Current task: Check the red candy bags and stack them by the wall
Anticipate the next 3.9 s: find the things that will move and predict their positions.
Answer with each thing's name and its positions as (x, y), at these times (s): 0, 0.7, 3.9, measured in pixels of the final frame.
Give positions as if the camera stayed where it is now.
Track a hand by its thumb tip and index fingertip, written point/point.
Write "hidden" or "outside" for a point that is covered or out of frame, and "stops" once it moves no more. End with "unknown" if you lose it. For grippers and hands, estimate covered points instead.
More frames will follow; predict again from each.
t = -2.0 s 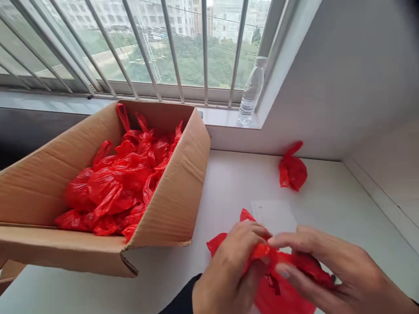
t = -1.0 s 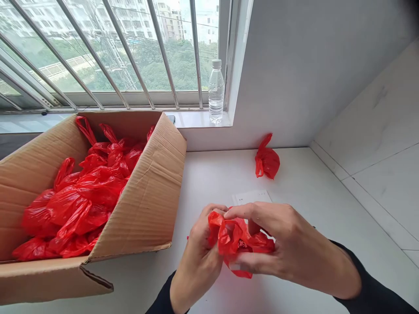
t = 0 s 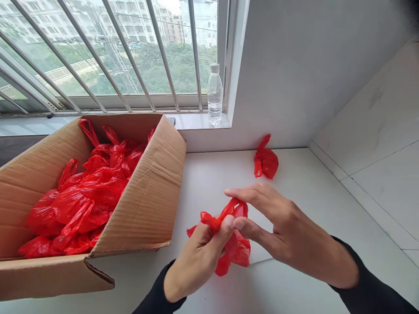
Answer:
red plastic candy bag: (230, 239) (228, 245) (93, 227)
left hand: (234, 217)/(228, 247) (217, 232)/(227, 225) (109, 198)/(108, 195)
right hand: (240, 225)/(228, 202) (229, 217)/(218, 215) unknown

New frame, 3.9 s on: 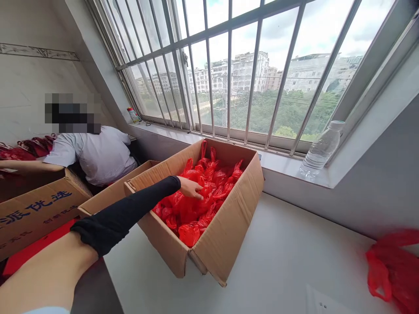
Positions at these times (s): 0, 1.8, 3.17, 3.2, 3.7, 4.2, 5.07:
red plastic candy bag: (396, 272) (415, 256) outside outside outside outside outside

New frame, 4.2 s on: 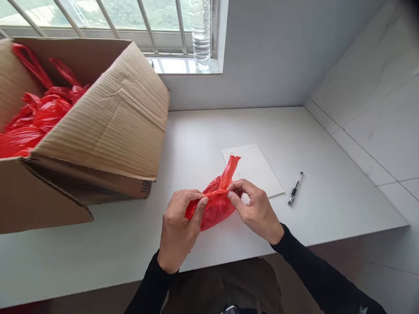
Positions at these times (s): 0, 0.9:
left hand: (207, 202)/(207, 201) (198, 195)/(201, 197)
right hand: (231, 195)/(229, 195) (234, 185)/(233, 188)

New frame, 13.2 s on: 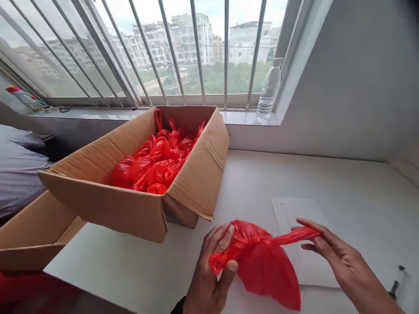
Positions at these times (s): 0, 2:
red plastic candy bag: (263, 262) (166, 169)
left hand: (235, 265)/(236, 233) (185, 144)/(180, 142)

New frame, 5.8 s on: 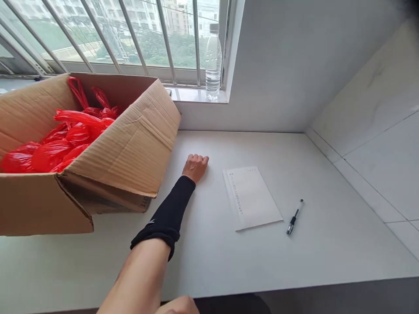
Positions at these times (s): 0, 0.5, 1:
black and clear pen: (295, 217) (295, 217) (284, 204)
left hand: (211, 165)/(207, 162) (211, 186)/(216, 184) (238, 228)/(245, 222)

